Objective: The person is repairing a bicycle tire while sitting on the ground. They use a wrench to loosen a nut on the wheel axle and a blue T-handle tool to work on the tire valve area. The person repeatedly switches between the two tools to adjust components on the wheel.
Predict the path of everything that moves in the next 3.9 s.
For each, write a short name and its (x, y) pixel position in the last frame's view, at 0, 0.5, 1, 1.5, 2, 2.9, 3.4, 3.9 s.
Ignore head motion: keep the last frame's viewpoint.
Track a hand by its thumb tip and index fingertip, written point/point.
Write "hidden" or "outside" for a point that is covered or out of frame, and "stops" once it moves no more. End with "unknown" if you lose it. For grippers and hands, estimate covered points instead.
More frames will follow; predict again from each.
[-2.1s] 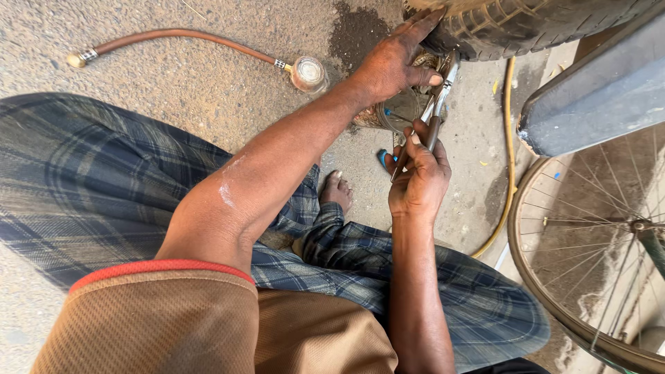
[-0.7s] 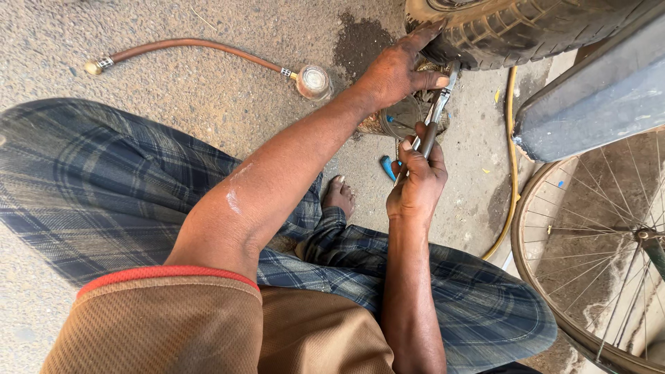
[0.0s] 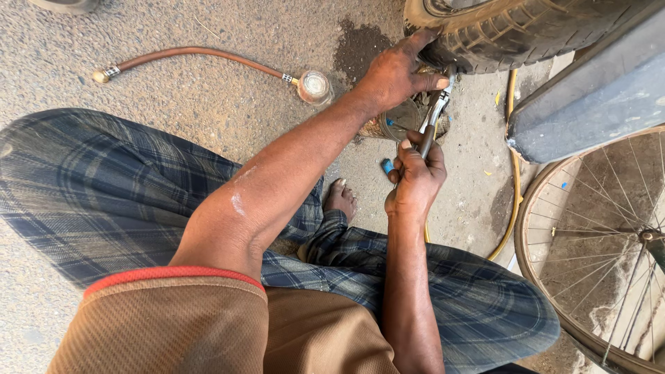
metal pliers with dark handles: (435, 114) (460, 146) (412, 220) stops
blue T-handle reamer tool: (388, 165) (388, 165) (397, 166) (469, 170) (460, 159) (450, 160) (434, 156) (452, 151)
wheel with thick black treaded tire: (509, 31) (513, 47) (478, 52) (511, 36) (512, 37) (514, 34) (529, 40) (531, 46)
left hand: (447, 86)/(432, 28) (443, 77)/(443, 19) (445, 63)/(441, 51) (442, 91)/(453, 5) (452, 94)/(461, 4) (452, 94)/(462, 10) (470, 77)/(472, 16) (509, 7)/(498, 4)
right hand: (404, 146)/(410, 136) (449, 157)/(446, 158) (390, 176)/(407, 166) (464, 157)/(474, 154) (459, 153)/(473, 133) (447, 148)/(465, 128) (430, 144)/(443, 124) (448, 142)/(448, 137)

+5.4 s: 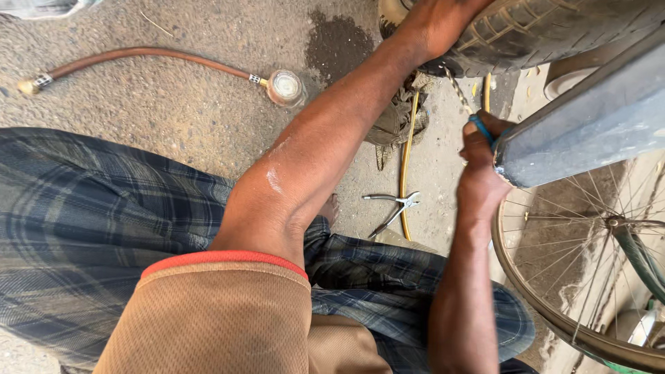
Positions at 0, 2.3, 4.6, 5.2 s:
blue T-handle reamer tool: (480, 126) (428, 157) (535, 75) (544, 82)
right hand: (471, 127)/(479, 117) (427, 137)/(448, 121) (528, 63)/(524, 54) (536, 59)/(535, 47)

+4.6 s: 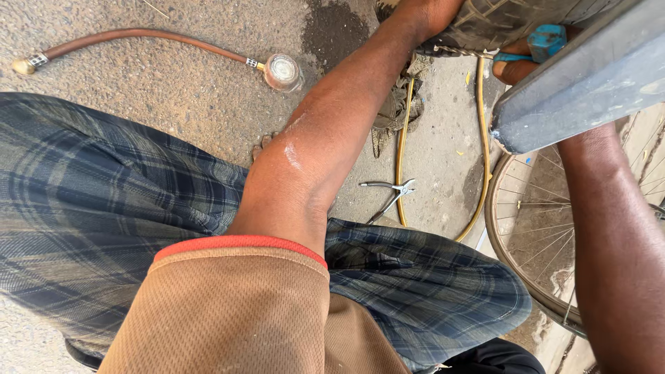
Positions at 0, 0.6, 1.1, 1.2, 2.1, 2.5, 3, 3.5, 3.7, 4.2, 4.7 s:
metal pliers with dark handles: (392, 193) (392, 193) (392, 193) (392, 193) (409, 196) (432, 153) (387, 148) (391, 145) (398, 140) (402, 134) (395, 149)
blue T-handle reamer tool: (530, 50) (538, 57) (448, 153) (410, 155) (360, 176) stops
wheel with thick black treaded tire: hidden (505, 16) (485, 23) (485, 23) (485, 23) (484, 11) (485, 4) stops
right hand: (523, 45)/(519, 36) (531, 41)/(529, 29) (433, 134)/(431, 135) (418, 134)/(412, 136) (424, 161)/(421, 163) (453, 151)/(444, 144) (400, 158)/(410, 132) (405, 154)/(409, 126) (413, 148)/(414, 126) (417, 152)/(422, 126) (377, 165)/(381, 151)

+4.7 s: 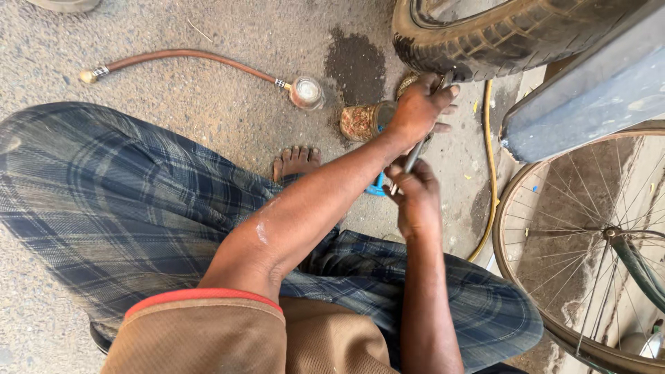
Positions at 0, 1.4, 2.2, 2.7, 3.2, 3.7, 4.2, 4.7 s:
metal pliers with dark handles: (419, 145) (410, 136) (393, 195) stops
blue T-handle reamer tool: (377, 187) (377, 187) (373, 183) (491, 164) (478, 159) (477, 156) (476, 152) (499, 117)
wheel with thick black treaded tire: (504, 36) (504, 36) (514, 30) (515, 29) (519, 25) (515, 20) (536, 25) (518, 42)
left hand: (459, 85)/(452, 80) (418, 93)/(401, 76) (430, 70)/(451, 8) (447, 101)/(455, 10) (473, 103)/(477, 9) (474, 98)/(474, 10) (499, 9)/outside (503, 2)/(498, 11)
right hand: (397, 170)/(401, 159) (406, 176)/(402, 167) (362, 190)/(372, 182) (476, 160)/(487, 138) (461, 153)/(483, 131) (462, 150)/(482, 128) (467, 142)/(483, 128) (502, 125)/(506, 111)

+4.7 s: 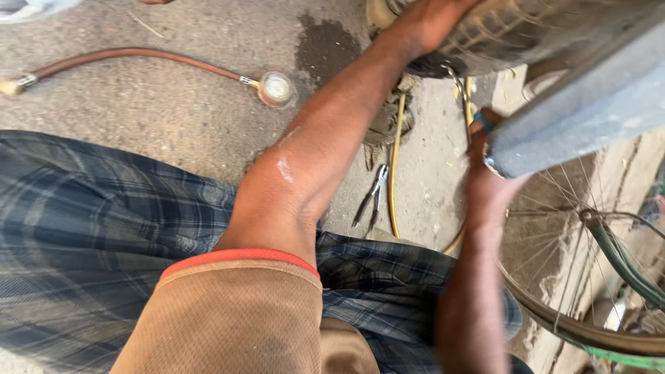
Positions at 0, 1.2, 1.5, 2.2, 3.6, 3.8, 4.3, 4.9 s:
blue T-handle reamer tool: (481, 122) (459, 135) (477, 97) (477, 72) (439, 153) (438, 153) (438, 153) (438, 146)
wheel with thick black treaded tire: (499, 33) (510, 42) (500, 44) (493, 49) (494, 36) stops
left hand: outside (477, 2)/(465, 3) (467, 6)/(457, 3) (454, 7)/(442, 18) outside (462, 1)/outside outside outside/(453, 6)
right hand: (484, 129)/(488, 113) (456, 120)/(467, 108) (464, 97)/(476, 90) (463, 88)/(474, 71) (432, 140)/(444, 129) (432, 140)/(444, 129) (430, 140)/(441, 131) (431, 130)/(441, 123)

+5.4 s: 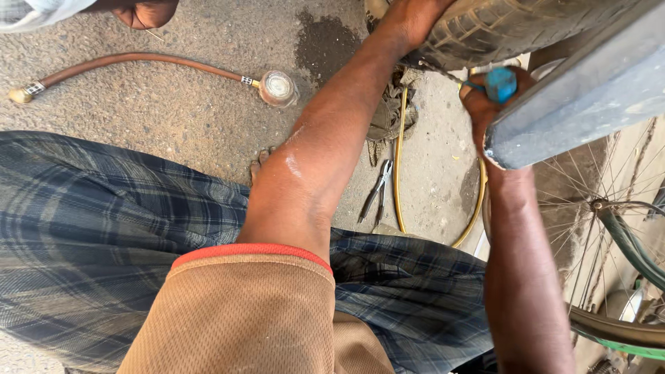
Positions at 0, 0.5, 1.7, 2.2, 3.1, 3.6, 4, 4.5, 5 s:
blue T-handle reamer tool: (494, 84) (476, 65) (451, 121) (450, 134) (463, 137) (422, 140) (470, 94) (458, 59) (460, 52)
wheel with thick black treaded tire: (488, 27) (486, 29) (493, 21) (499, 17) (498, 17) (492, 23) (488, 33) (494, 28) (490, 23)
left hand: outside/(444, 0) outside/(438, 12) outside outside outside outside outside/(439, 13) outside/(441, 12) outside/(440, 5)
right hand: (469, 85)/(480, 74) (461, 76)/(475, 60) (440, 118)/(451, 107) (436, 122)/(448, 116) (443, 122)/(450, 115) (422, 119)/(430, 117) (452, 90)/(476, 79) (448, 73)/(461, 56) (448, 69)/(464, 60)

